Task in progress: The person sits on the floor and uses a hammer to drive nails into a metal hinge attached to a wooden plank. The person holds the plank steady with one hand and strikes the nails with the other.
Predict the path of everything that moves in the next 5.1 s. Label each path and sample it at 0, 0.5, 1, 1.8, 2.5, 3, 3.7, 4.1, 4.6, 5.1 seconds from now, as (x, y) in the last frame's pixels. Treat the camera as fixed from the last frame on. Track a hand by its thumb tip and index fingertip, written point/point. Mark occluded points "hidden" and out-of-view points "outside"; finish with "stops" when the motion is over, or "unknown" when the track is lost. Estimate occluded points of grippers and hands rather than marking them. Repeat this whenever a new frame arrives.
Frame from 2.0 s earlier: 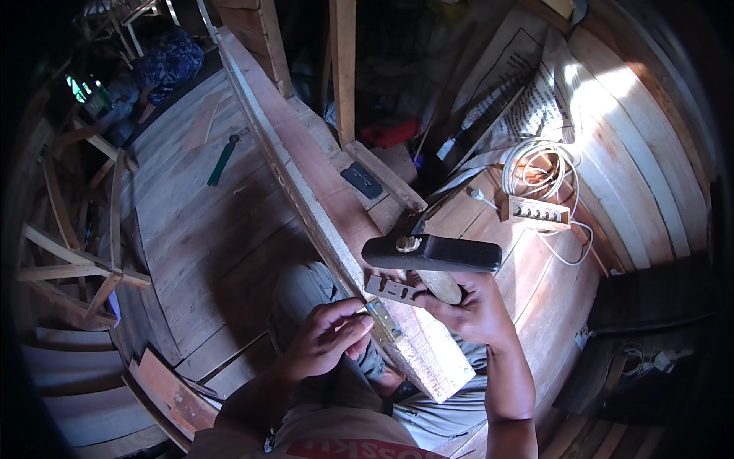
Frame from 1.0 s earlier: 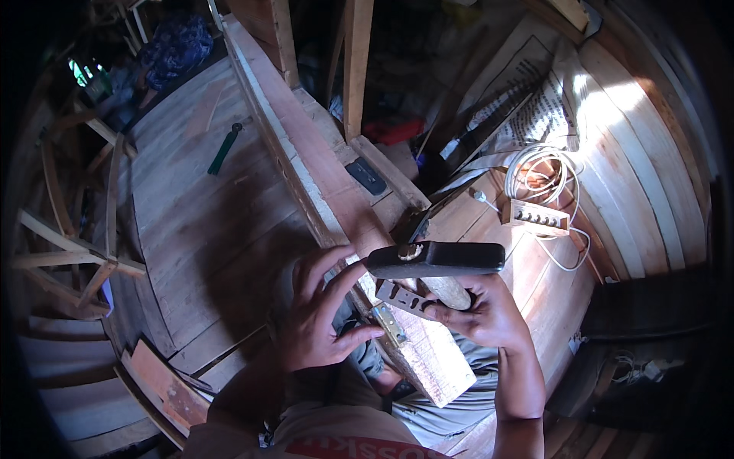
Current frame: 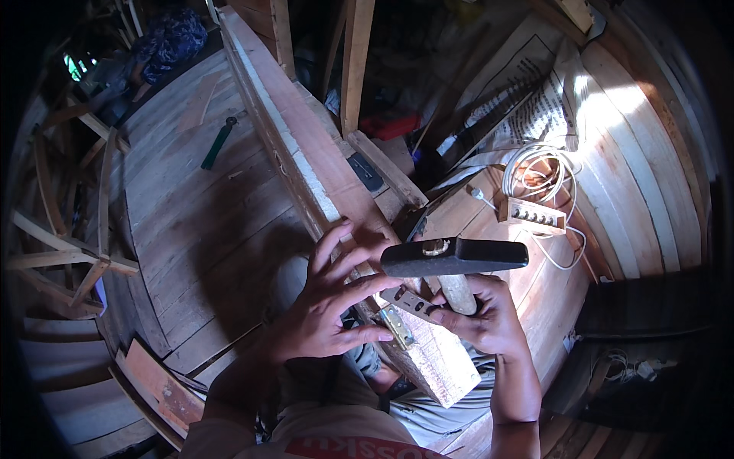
hammer with wooden handle: (451, 262) (449, 264) (448, 265) (462, 258) (480, 238) (467, 195) (446, 216) (430, 230) stops
slotted metal plate: (411, 303) (408, 303) (410, 303) (415, 302) (417, 309) (396, 280) (373, 280) (356, 281) (349, 296) (333, 270)
left hand: (390, 337)/(394, 284) (388, 338)/(394, 284) (386, 336)/(392, 284) (390, 334)/(395, 282) (390, 332)/(392, 282) (372, 305)/(367, 280) (338, 279)/(338, 273) (326, 267)/(319, 261) (328, 307)/(327, 284) (342, 293)/(341, 257)
right hand: (431, 319)/(435, 300) (431, 320)/(434, 302) (435, 320)/(435, 295) (480, 307)/(478, 260) (447, 297)/(457, 266) (428, 269)/(445, 248) (425, 286)/(435, 258) (413, 296)/(418, 263) (415, 294)/(418, 264) (418, 293)/(421, 261)

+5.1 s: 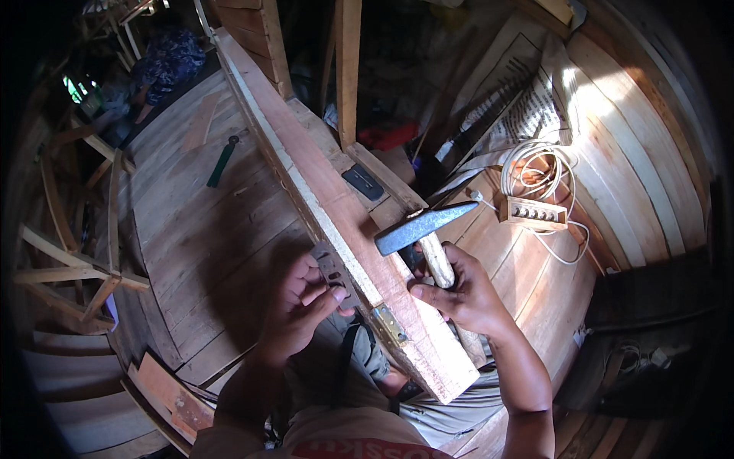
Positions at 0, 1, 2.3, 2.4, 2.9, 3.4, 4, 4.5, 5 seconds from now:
hammer with wooden handle: (427, 229) (462, 216) (412, 262) (414, 263) (419, 264) (417, 266) (428, 261) (432, 263) (438, 261)
slotted metal plate: (331, 273) (408, 273) (407, 300) stops
left hand: (341, 293)/(339, 261) (400, 289)/(404, 269) (366, 315)/(357, 299) (368, 307)/(365, 281) (363, 312)/(366, 288) (369, 312)/(368, 291) (372, 310)/(368, 292) (370, 291)/(367, 281) (374, 292)/(370, 282)
right hand: (414, 291)/(415, 262) (437, 275)/(446, 251) (427, 306)/(425, 286) (428, 306)/(425, 287) (429, 306)/(425, 283) (427, 310)/(422, 288) (430, 310)/(429, 293) stops

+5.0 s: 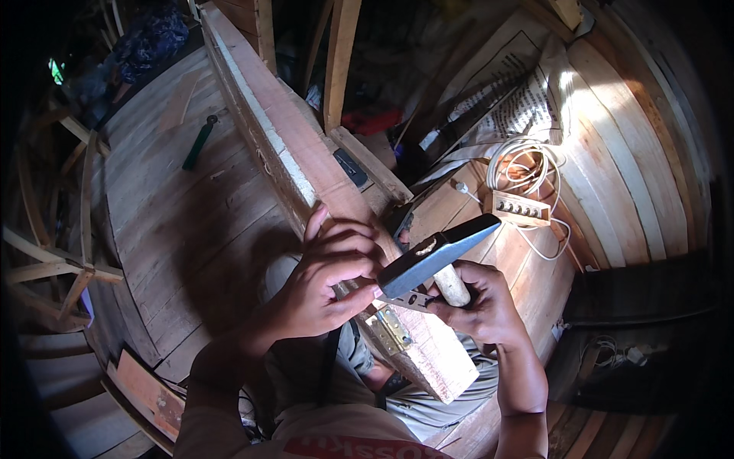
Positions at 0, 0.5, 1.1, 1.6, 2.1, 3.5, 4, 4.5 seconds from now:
hammer with wooden handle: (439, 259) (425, 264) (449, 250) (446, 248) (439, 254) (453, 232) (452, 232) (450, 225)
left hand: (373, 292)/(370, 282) (371, 297)/(366, 286) (384, 291)/(384, 286) (380, 291)/(381, 289) (381, 296)/(379, 290) (373, 295)/(375, 291) stops
right hand: (431, 309)/(432, 291) (427, 316)/(425, 299) (468, 296)/(463, 265) (470, 291)/(463, 258) (470, 294)/(463, 259) (471, 280)/(466, 245) (475, 283)/(465, 246) (473, 279)/(463, 239)

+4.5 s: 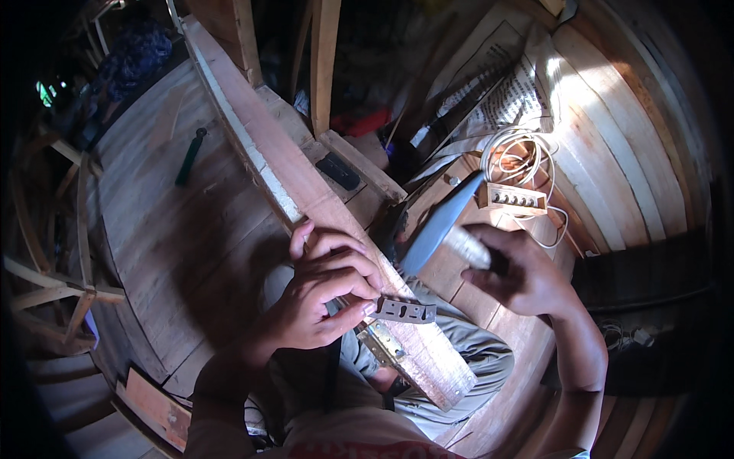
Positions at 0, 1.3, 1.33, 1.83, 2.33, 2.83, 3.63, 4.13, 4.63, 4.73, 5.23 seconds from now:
hammer with wooden handle: (443, 227) (459, 251) (462, 255) (483, 277) (463, 285) (454, 295) (442, 320) (497, 337) (511, 359) (492, 358) (478, 399)
slotted metal plate: (404, 310) (422, 299) (424, 303) (438, 335) (433, 347) (441, 351) (422, 364) (412, 357) (404, 361) stops
wooden plank with brass hinge: (306, 202) (317, 199) (315, 198) (306, 217) (313, 215) (321, 213) (320, 222) stops
left hand: (369, 304)/(369, 303) (376, 318)/(388, 290) (377, 330)/(390, 303) (370, 344)/(378, 338) (381, 337)/(387, 328) (391, 330)/(404, 317) (420, 393)/(416, 399) (408, 377)/(387, 405) (397, 372)/(378, 401) stops
right hand: (469, 281)/(457, 241) (443, 311)/(452, 279) (445, 314)/(456, 283) (462, 340)/(474, 306) (454, 349)/(459, 315) (453, 357)/(461, 324) (430, 381)/(441, 345) (478, 388)/(497, 346) (481, 407)/(514, 369) (471, 408)/(501, 370) (487, 401)/(488, 383)

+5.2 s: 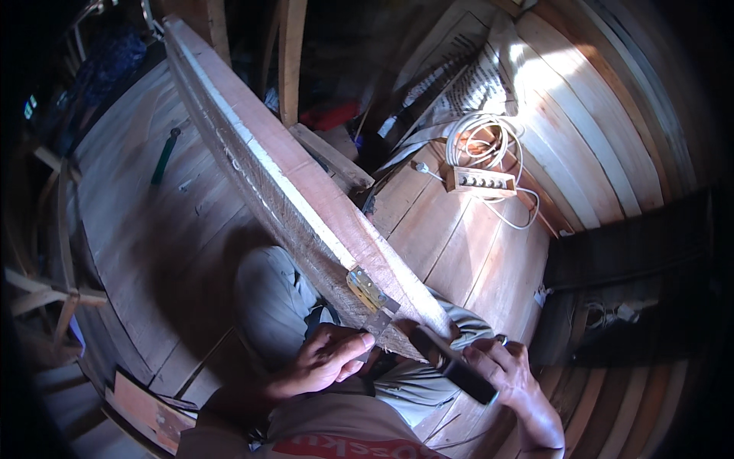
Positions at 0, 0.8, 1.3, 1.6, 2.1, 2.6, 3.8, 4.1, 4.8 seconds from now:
hammer with wooden handle: (455, 365) (438, 353) (435, 368) (425, 350) (462, 328) (434, 329) (419, 354) (445, 323) (431, 372)
slotted metal plate: (376, 328) (366, 323) (365, 325) (366, 325) (371, 322) (364, 320) stops
left hand: (366, 335)/(348, 367) (348, 333)/(320, 361) (348, 330)/(320, 358) (356, 331)/(345, 356) (355, 330)/(344, 351) (363, 337)/(360, 334) (351, 320)/(334, 350) (358, 324)/(350, 347) (351, 312)/(327, 339)
right hand: (466, 368)/(463, 346) (463, 298)/(470, 289) (457, 302)/(466, 301) (454, 306)/(461, 292) (453, 326)/(468, 294) (452, 330)/(465, 303) (450, 348)/(468, 320) (455, 339)/(457, 305) (452, 350)/(467, 321)

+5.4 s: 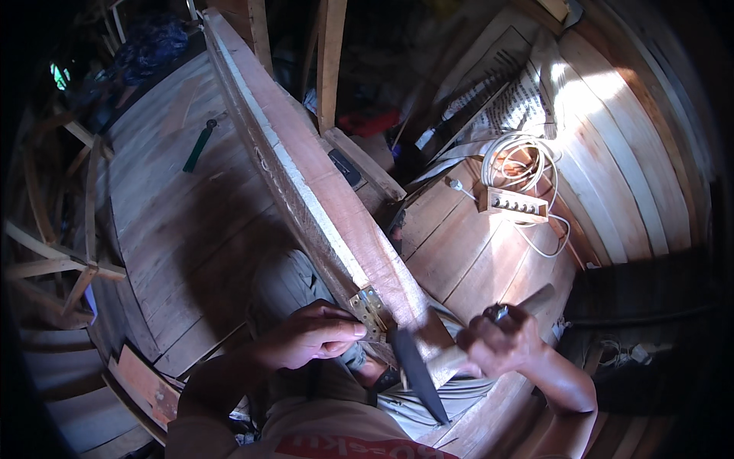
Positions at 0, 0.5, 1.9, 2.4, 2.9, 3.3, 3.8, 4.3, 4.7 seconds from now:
hammer with wooden handle: (422, 376) (419, 368) (455, 385) (430, 364) (423, 377) (422, 385) (431, 399) (499, 393) (513, 337)
slotted metal plate: (374, 333) (374, 331) (381, 331) (359, 324) (353, 323) (358, 321) (357, 323) (367, 326) (354, 314)
left hand: (361, 327)/(329, 345) (360, 326)/(327, 345) (364, 323)/(337, 343) (341, 325)/(335, 342) (348, 321)/(339, 339) (350, 323)/(355, 321) (351, 327)/(354, 326) (352, 326)/(356, 327) (351, 316)/(352, 322)
right hand: (453, 365)/(475, 347) (448, 367)/(467, 347) (453, 383)/(472, 356) (441, 374)/(464, 351) (429, 384)/(458, 361) (437, 385)/(458, 363) (438, 406)/(463, 379) (461, 390)/(475, 364) (486, 390)/(499, 351)

